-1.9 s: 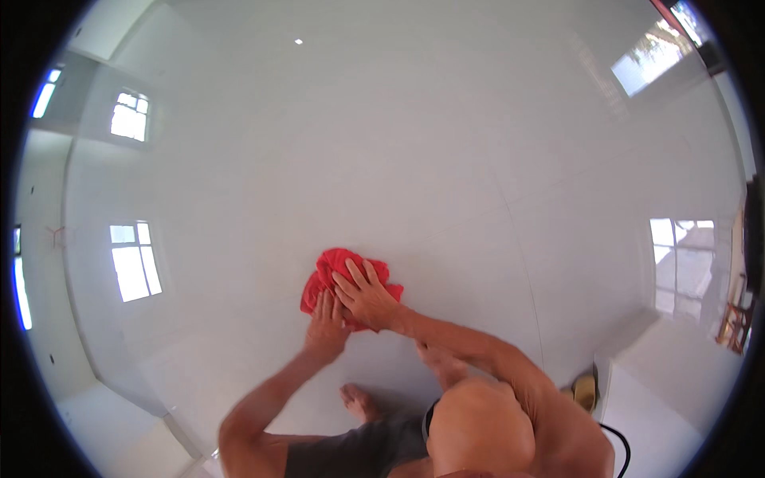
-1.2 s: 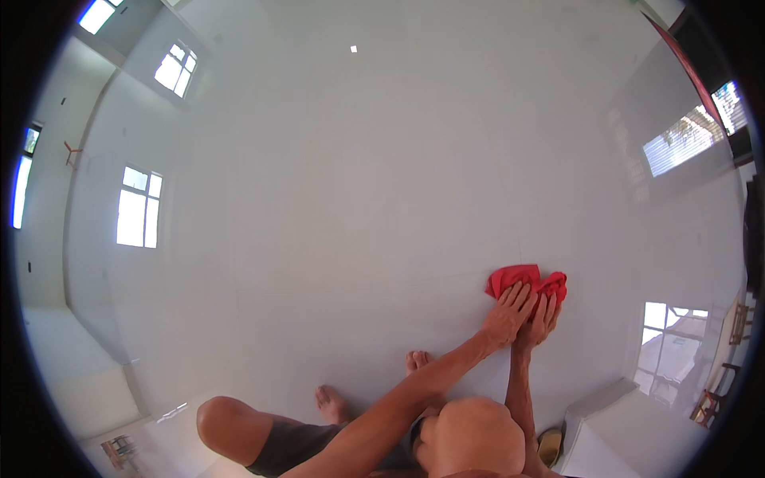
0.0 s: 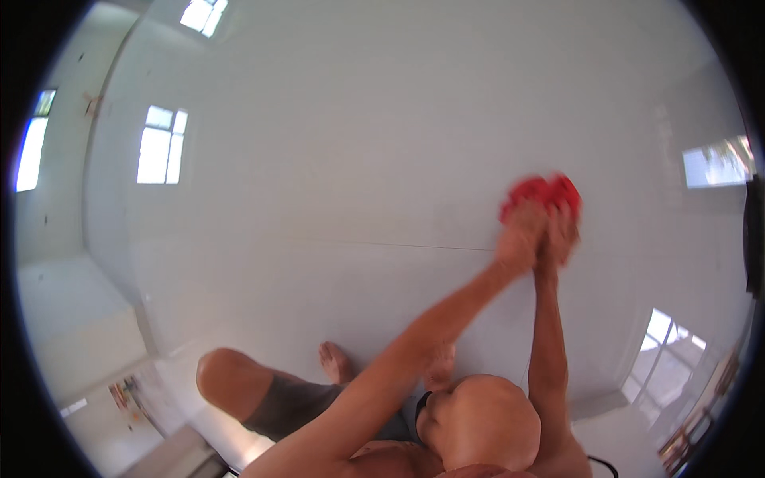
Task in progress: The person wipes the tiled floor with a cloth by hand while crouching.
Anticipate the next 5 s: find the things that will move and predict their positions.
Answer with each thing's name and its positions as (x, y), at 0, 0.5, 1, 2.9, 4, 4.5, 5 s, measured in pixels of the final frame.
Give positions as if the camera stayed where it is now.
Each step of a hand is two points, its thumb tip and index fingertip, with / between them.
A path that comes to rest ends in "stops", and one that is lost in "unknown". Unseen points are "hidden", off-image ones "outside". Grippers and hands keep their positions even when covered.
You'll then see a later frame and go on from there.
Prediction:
red cloth: (541, 203) (565, 279) (511, 244) (507, 185) (498, 186) (573, 212) (459, 203)
left hand: (538, 238)/(543, 212) (547, 303)/(560, 273) (513, 275)/(503, 246) (532, 179)/(524, 160) (506, 193)/(480, 169) (584, 221)/(577, 183) (436, 215)/(422, 201)
right hand: (548, 217)/(554, 207) (562, 283)/(579, 273) (512, 242)/(521, 225) (498, 191)/(507, 174) (466, 189)/(467, 166) (558, 196)/(574, 180) (433, 227)/(425, 209)

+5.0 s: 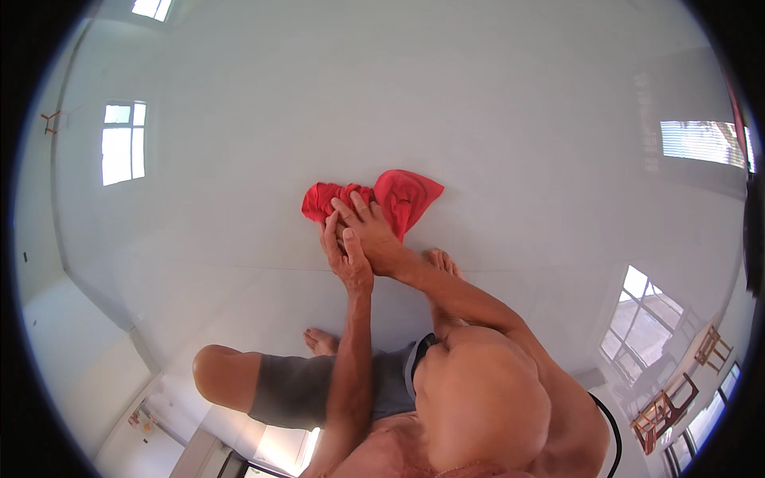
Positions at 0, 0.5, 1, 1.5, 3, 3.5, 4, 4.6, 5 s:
red cloth: (371, 206) (379, 208) (380, 207) (382, 208) (503, 128) (306, 158) (512, 123) (497, 102) (350, 137)
left hand: (344, 224)/(330, 208) (387, 203)/(355, 187) (390, 202)/(358, 186) (391, 202)/(359, 186) (500, 137)/(515, 116) (305, 174)/(288, 153) (512, 137)/(524, 113) (492, 108)/(504, 86) (343, 154)/(337, 126)
right hand: (345, 234)/(335, 216) (479, 162)/(486, 168) (482, 150)/(490, 157) (483, 155)/(491, 162) (506, 131)/(524, 120) (306, 167)/(301, 140) (514, 143)/(528, 124) (496, 112)/(517, 96) (363, 149)/(363, 126)

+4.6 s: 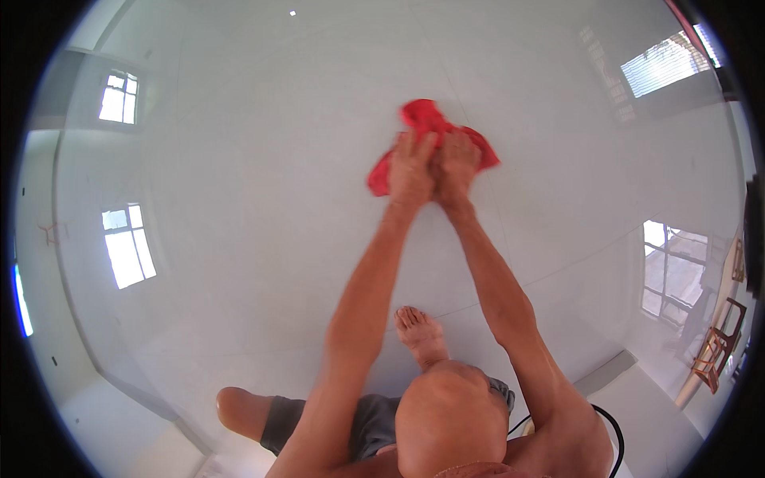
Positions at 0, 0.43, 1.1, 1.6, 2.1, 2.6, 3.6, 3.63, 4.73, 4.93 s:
red cloth: (430, 146) (311, 227) (327, 229) stops
left hand: (427, 155)/(430, 129) (312, 242)/(297, 220) (319, 240)/(303, 218) stops
right hand: (434, 154)/(447, 131) (324, 235)/(318, 215) (473, 141)/(481, 149) (474, 136)/(482, 143) (472, 135)/(483, 143) (472, 134)/(483, 141) (466, 138)/(480, 145) (464, 138)/(478, 144) (425, 129)/(436, 136) (426, 129)/(430, 132)

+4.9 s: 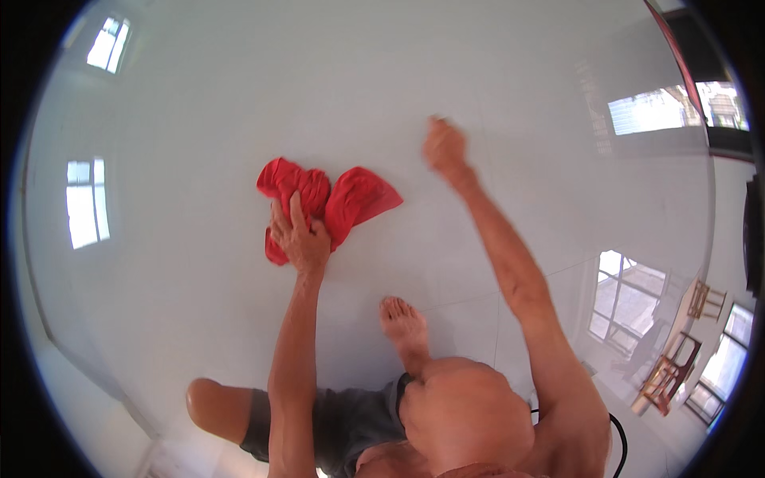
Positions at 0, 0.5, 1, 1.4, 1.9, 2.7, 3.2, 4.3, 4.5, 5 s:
red cloth: (320, 206) (370, 190) (493, 215) (347, 146) (334, 172) (336, 170) (334, 170) (487, 239) (515, 219) (391, 154)
left hand: (312, 209)/(301, 182) (357, 204)/(354, 173) (493, 234)/(514, 217) (341, 150)/(347, 120) (323, 179)/(319, 144) (326, 178)/(321, 145) (324, 178)/(320, 144) (480, 262)/(504, 239) (489, 246)/(512, 226) (376, 187)/(383, 156)
right hand: (442, 121)/(444, 124) (376, 202)/(378, 174) (500, 226)/(518, 225) (362, 144)/(371, 119) (500, 186)/(503, 192) (505, 171)/(510, 179) (504, 171)/(508, 177) (496, 252)/(517, 245) (513, 219)/(535, 217) (408, 158)/(419, 138)

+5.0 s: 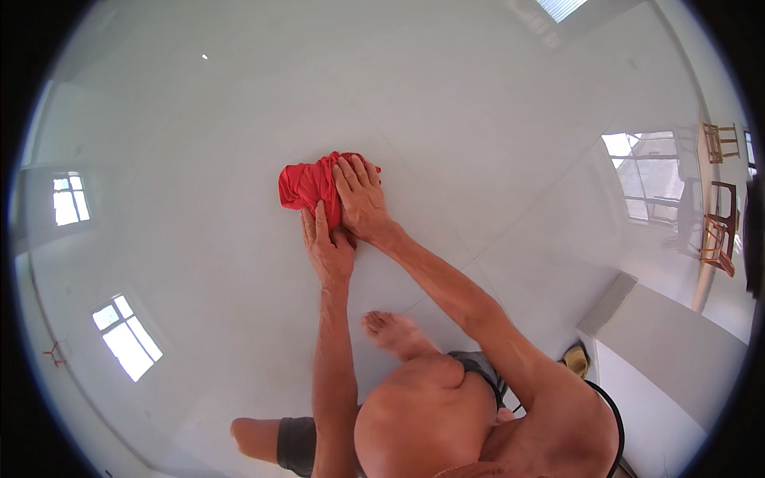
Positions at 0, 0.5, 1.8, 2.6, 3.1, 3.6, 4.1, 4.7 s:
red cloth: (327, 188) (339, 190) (339, 189) (342, 190) (349, 182) (490, 193) (291, 159) (351, 89)
left hand: (334, 221)/(322, 193) (341, 222)/(322, 198) (341, 220)/(323, 197) (344, 219)/(326, 196) (369, 221)/(352, 199) (462, 246)/(474, 220) (269, 282)/(274, 257) (255, 335)/(257, 311)
right hand: (344, 182)/(342, 159) (492, 157)/(498, 161) (487, 143)/(498, 151) (476, 146)/(476, 142) (352, 195)/(358, 169) (503, 186)/(512, 173) (275, 161)/(293, 121) (343, 78)/(355, 56)

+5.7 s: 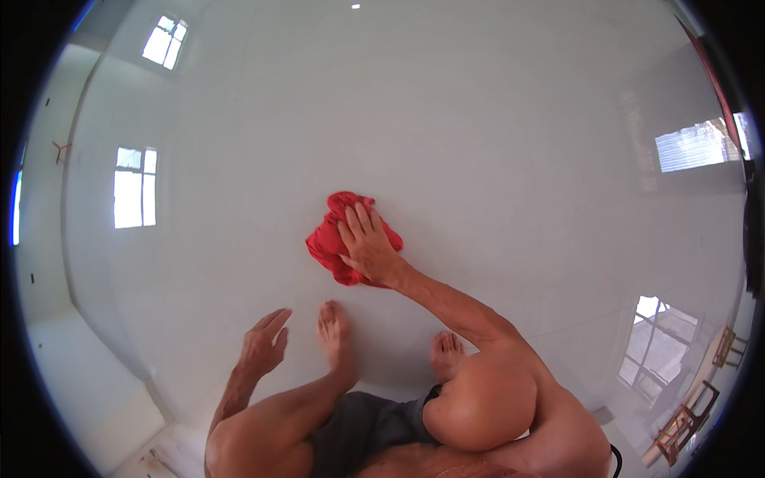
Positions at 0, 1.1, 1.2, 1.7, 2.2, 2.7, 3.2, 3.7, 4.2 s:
red cloth: (353, 238) (445, 233) (402, 222) (295, 218) (442, 195) (260, 283) (253, 257) (303, 222) (292, 254)
left hand: (284, 329)/(289, 310) (452, 258)/(454, 232) (413, 242)/(408, 216) (315, 212)/(294, 199) (454, 209)/(452, 181) (276, 287)/(257, 274) (260, 237)/(240, 235) (321, 226)/(303, 209) (303, 253)/(284, 238)
right hand: (344, 247)/(344, 214) (496, 256)/(501, 230) (502, 258)/(503, 238) (501, 262)/(498, 254) (499, 272)/(496, 268) (487, 269)/(485, 266) (454, 244)/(453, 242) (401, 234)/(402, 228) (370, 198)/(378, 198)

